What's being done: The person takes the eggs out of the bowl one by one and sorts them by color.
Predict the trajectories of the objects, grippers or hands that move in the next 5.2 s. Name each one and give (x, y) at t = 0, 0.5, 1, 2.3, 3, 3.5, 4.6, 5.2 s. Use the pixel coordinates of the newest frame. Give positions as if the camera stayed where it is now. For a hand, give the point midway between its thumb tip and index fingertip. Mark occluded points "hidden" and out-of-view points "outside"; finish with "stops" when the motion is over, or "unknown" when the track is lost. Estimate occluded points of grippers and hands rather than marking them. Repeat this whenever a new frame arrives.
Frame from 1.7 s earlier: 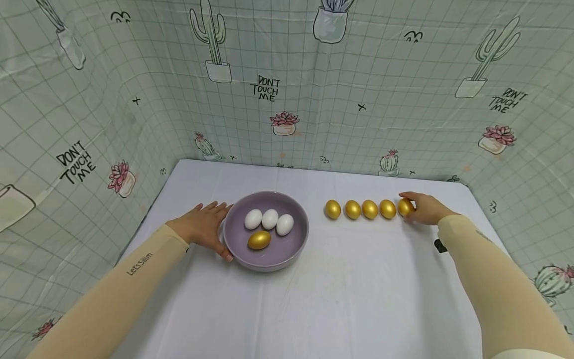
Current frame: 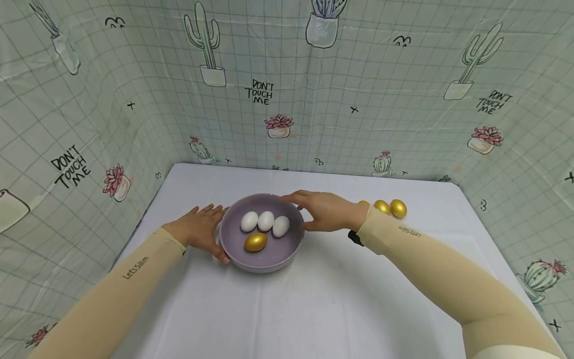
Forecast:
golden egg: (256, 242) (256, 242) (256, 248) (257, 246) (320, 211) (373, 204) (419, 206) (416, 209)
right hand: (292, 212) (259, 236) (260, 250) (256, 246) (318, 213) (370, 205) (414, 204) (411, 209)

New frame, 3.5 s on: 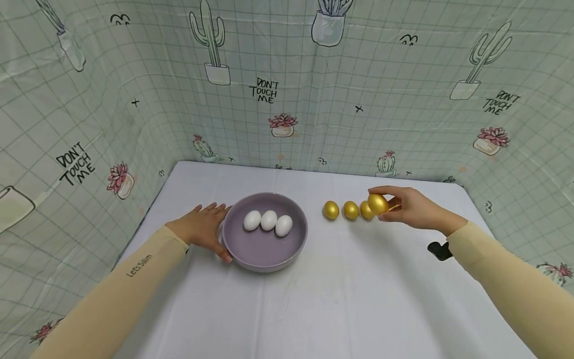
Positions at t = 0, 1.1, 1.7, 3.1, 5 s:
golden egg: (378, 204) (424, 207) (420, 210) stops
right hand: (374, 206) (419, 205) (415, 210) (416, 211) (284, 224)

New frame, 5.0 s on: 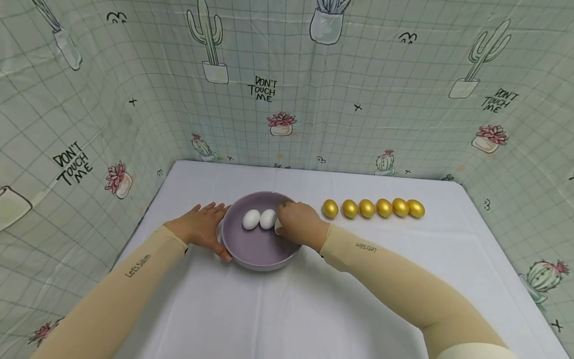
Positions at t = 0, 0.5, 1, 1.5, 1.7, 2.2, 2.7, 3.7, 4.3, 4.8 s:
white egg: (280, 225) (278, 225) (276, 225) (275, 227) (275, 227) (289, 216) (337, 224) (347, 231) stops
right hand: (283, 223) (283, 223) (279, 226) (277, 228) (275, 228) (287, 217) (333, 224) (345, 233) (349, 232) (349, 223)

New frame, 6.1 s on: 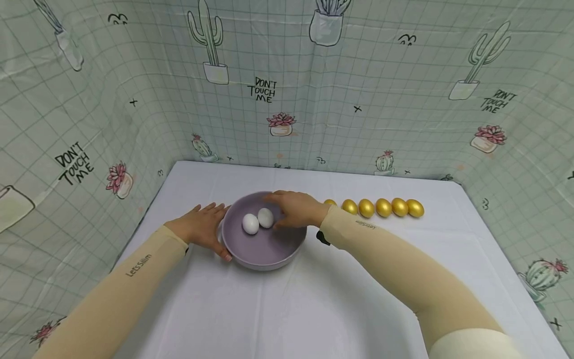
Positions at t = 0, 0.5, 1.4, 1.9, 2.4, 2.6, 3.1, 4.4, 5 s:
white egg: (265, 217) (263, 220) (268, 224) (287, 215) (338, 212) (354, 214) (374, 226) (374, 230) (375, 230)
right hand: (270, 213) (264, 223) (267, 226) (284, 217) (334, 214) (350, 215) (369, 224) (369, 229) (373, 230)

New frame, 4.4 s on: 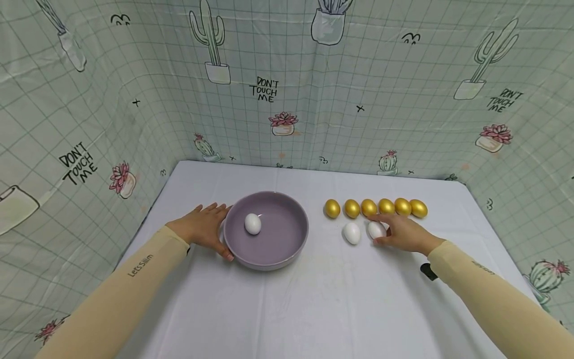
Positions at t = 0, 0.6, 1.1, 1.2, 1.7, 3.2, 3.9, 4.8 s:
right hand: (372, 230) (375, 230) (380, 229) (381, 229) (381, 219) (258, 215) (254, 232) (259, 230)

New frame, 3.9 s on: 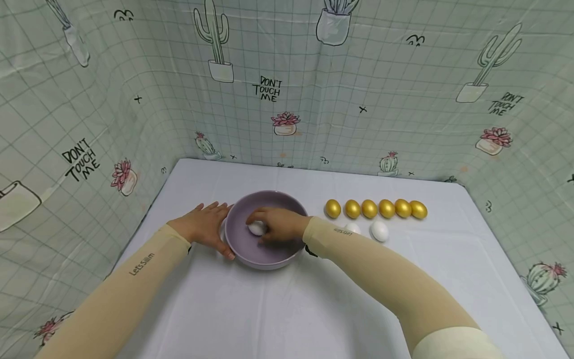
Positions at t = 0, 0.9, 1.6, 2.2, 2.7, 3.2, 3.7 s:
white egg: (257, 226) (260, 229) (312, 214) (386, 218) (400, 226) (401, 230) hidden
right hand: (256, 231) (260, 229) (311, 216) (382, 217) (397, 225) (397, 231) unknown

